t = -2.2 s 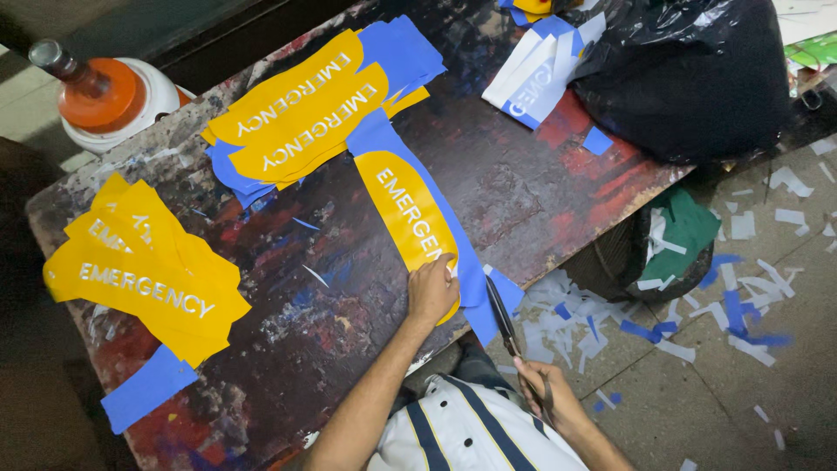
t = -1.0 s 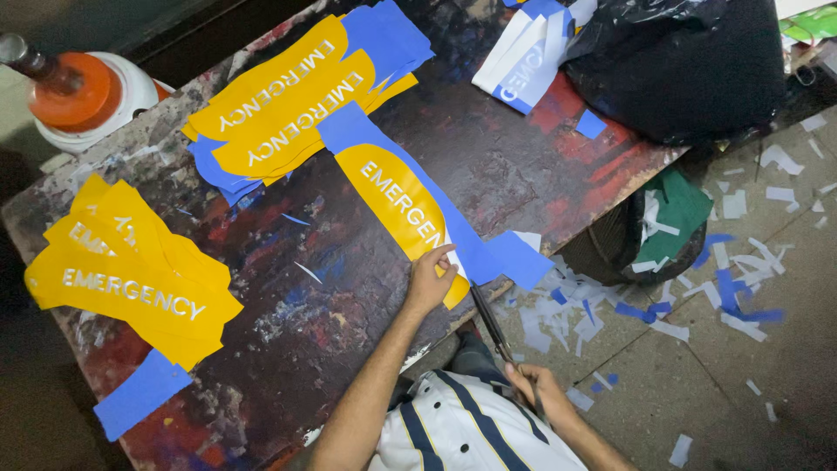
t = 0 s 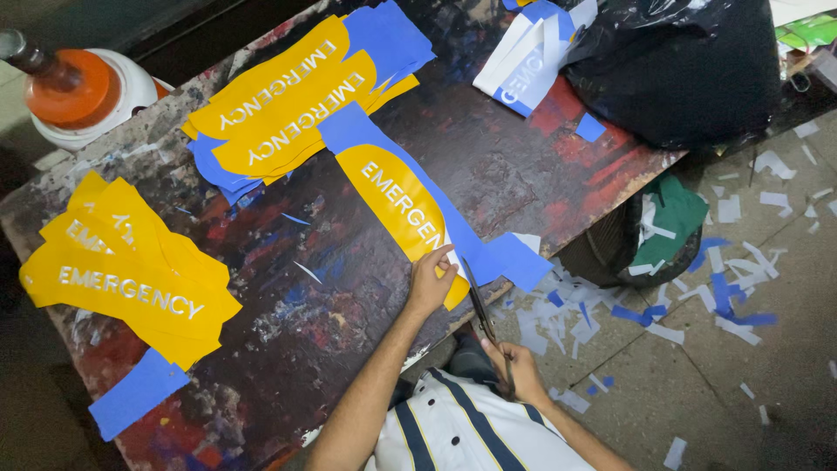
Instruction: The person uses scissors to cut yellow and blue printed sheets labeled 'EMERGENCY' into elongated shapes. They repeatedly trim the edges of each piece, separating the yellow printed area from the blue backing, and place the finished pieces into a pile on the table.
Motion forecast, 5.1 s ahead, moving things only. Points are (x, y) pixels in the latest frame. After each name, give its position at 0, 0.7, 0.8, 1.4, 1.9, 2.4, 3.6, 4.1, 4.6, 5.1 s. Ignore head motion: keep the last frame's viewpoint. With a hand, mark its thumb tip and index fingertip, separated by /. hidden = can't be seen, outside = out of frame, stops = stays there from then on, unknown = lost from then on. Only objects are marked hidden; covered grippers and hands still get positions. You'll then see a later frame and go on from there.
large brass-handled scissors: (485, 322) (486, 324) (485, 321) (480, 306) (479, 305) (478, 293) (481, 323) (479, 327) (463, 315) (463, 316)
yellow EMERGENCY label: (405, 213) (404, 214) (403, 214) (401, 214) (401, 214) (402, 213) (399, 240) (397, 242) stops
long blue backing strip: (435, 194) (434, 193) (433, 194) (432, 193) (432, 193) (432, 191) (430, 215) (427, 218) stops
left hand: (454, 267)/(452, 247) (453, 267)/(449, 245) (453, 267)/(449, 244) (452, 266)/(446, 242) (451, 268)/(445, 244) (452, 269)/(446, 246) (431, 254)/(417, 228) (426, 259)/(411, 233) (423, 258)/(415, 234) (423, 258)/(417, 242)
right hand: (487, 342)/(499, 368) (486, 342)/(501, 367) (486, 341)/(500, 367) (481, 320)/(496, 348) (479, 322)/(495, 349) (477, 306)/(495, 331) (485, 339)/(501, 363) (485, 342)/(498, 369) (465, 331)/(480, 359) (463, 333)/(479, 359)

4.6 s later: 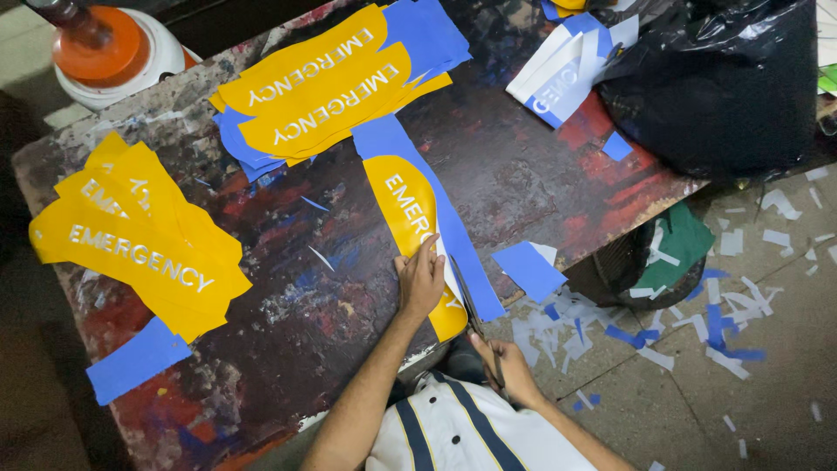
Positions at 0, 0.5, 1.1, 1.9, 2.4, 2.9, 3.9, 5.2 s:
large brass-handled scissors: (475, 321) (475, 321) (467, 303) (465, 294) (464, 293) (466, 292) (464, 298) (452, 302)
yellow EMERGENCY label: (415, 241) (414, 242) (412, 242) (410, 241) (409, 241) (412, 242) (413, 258) (410, 278)
long blue backing strip: (449, 220) (447, 219) (446, 218) (444, 216) (442, 216) (445, 219) (440, 225) (426, 233)
left hand: (442, 260)/(437, 235) (442, 259)/(438, 242) (440, 258)/(436, 242) (439, 260)/(435, 243) (437, 259)/(433, 243) (438, 261)/(434, 245) (435, 280)/(435, 265) (406, 246)/(388, 219)
right hand: (476, 337)/(488, 366) (473, 339)/(486, 366) (470, 317)/(484, 351) (467, 309)/(479, 338) (464, 307)/(477, 333) (466, 305)/(480, 331) (467, 313)/(482, 339) (460, 318)/(472, 347)

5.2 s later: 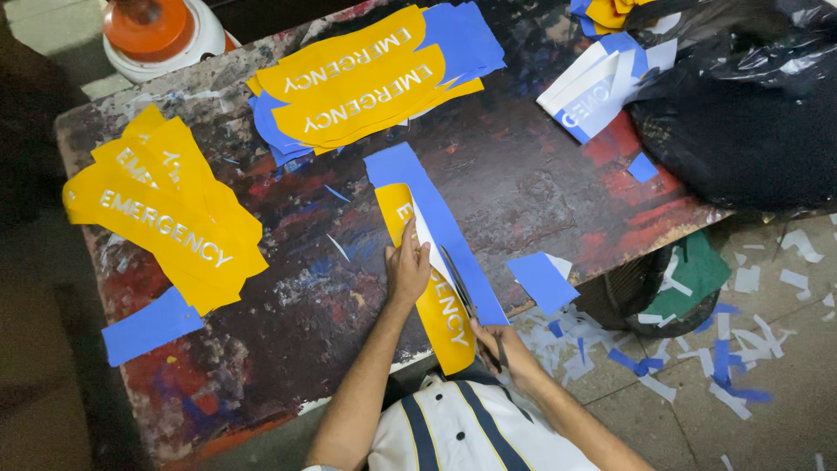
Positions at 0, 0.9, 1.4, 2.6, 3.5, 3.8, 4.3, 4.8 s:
large brass-handled scissors: (468, 306) (469, 309) (460, 291) (453, 279) (447, 266) (448, 287) (448, 299) (450, 300)
yellow EMERGENCY label: (428, 279) (426, 279) (423, 279) (419, 276) (420, 277) (411, 285) (411, 297) (408, 297)
long blue backing strip: (449, 235) (444, 235) (442, 233) (438, 227) (440, 226) (441, 241) (442, 253) (439, 254)
left hand: (427, 246)/(412, 218) (424, 248)/(410, 220) (423, 248)/(409, 220) (422, 249)/(409, 221) (422, 249)/(401, 218) (408, 263)/(412, 237) (426, 218)/(394, 203) (400, 242)/(396, 225)
right hand: (475, 323)/(483, 353) (472, 325)/(487, 349) (463, 303)/(477, 332) (454, 290)/(468, 315) (449, 279)/(466, 301) (449, 300)/(462, 323) (449, 314)/(466, 336) (452, 316)/(466, 338)

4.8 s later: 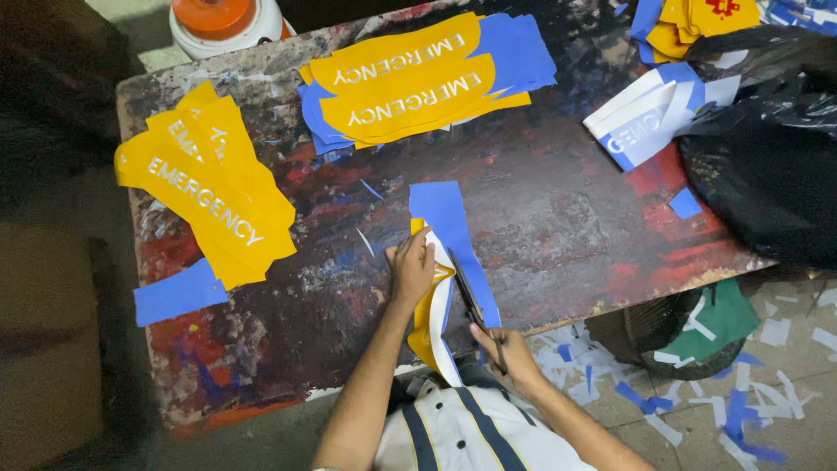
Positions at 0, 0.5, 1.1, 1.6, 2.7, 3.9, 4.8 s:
large brass-handled scissors: (475, 311) (471, 297) (474, 293) (471, 280) (491, 310) (552, 236) (543, 226)
yellow EMERGENCY label: (433, 302) (432, 300) (431, 299) (431, 299) (389, 303) (404, 306) (376, 305)
long blue backing strip: (469, 264) (470, 261) (471, 262) (470, 261) (481, 281) (470, 273) (483, 294)
long white paper strip: hidden hidden hidden hidden (467, 310) (461, 311) (470, 331)
left hand: (433, 246)/(431, 228) (434, 247)/(429, 226) (433, 248)/(429, 227) (431, 247)/(426, 226) (375, 330)/(378, 316) (450, 271)/(426, 242) (380, 334)/(381, 298)
right hand: (474, 328)/(485, 353) (473, 310)/(488, 336) (476, 308)/(490, 332) (474, 294)/(494, 317) (495, 324)/(508, 352) (543, 261)/(565, 266) (479, 268)/(481, 274)

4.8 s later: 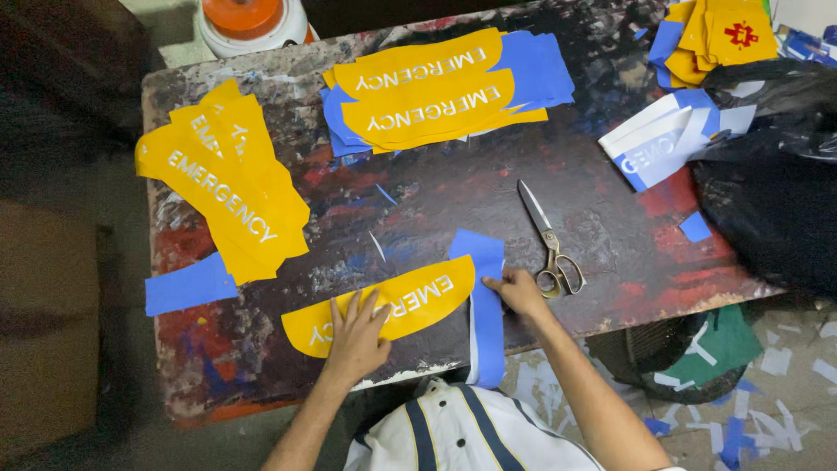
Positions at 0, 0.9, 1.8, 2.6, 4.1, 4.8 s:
large brass-handled scissors: (551, 241) (551, 241) (547, 241) (496, 344) (484, 328) (555, 226)
yellow EMERGENCY label: (381, 309) (376, 317) (372, 315) stops
left hand: (383, 338)/(387, 302) (447, 271)/(443, 247) (436, 274)/(432, 252) (435, 274)/(433, 252) (434, 274)/(429, 250) (428, 274)/(426, 251)
right hand: (484, 279)/(486, 285) (489, 265)/(501, 267) (546, 272)/(557, 268) (509, 364)/(524, 386) (486, 348)/(501, 364) (491, 292)/(512, 274)

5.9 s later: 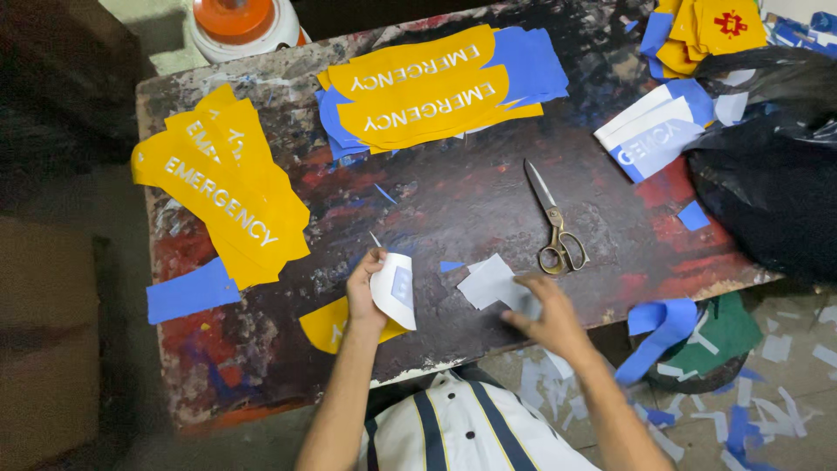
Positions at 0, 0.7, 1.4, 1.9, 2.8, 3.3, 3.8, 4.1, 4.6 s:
large brass-handled scissors: (555, 218) (555, 218) (555, 218) (555, 218) (559, 218) (556, 243) (473, 245) (474, 247) (504, 234)
yellow EMERGENCY label: (368, 307) (275, 214) (229, 206) stops
long white paper strip: (519, 307) (522, 310) (557, 315) hidden hidden hidden hidden hidden hidden
blue sheet with two yellow EMERGENCY labels: (438, 86) (438, 86) (438, 86) (438, 86) (419, 220) (427, 227) (438, 217) stops
left hand: (379, 265)/(382, 255) (185, 184)/(175, 189) (408, 205)/(383, 174) (430, 161)/(418, 139) (497, 272)/(489, 269) (456, 288)/(432, 249) (474, 271)/(453, 236) (476, 265)/(449, 236) (477, 261)/(446, 231)
right hand: (504, 317)/(516, 277) (490, 299)/(486, 292) (481, 313)/(477, 279) (621, 328)/(635, 317) (557, 256)/(568, 241) (544, 285)/(551, 282) (473, 276)/(490, 274) (480, 274)/(491, 273) (497, 264)/(500, 269)

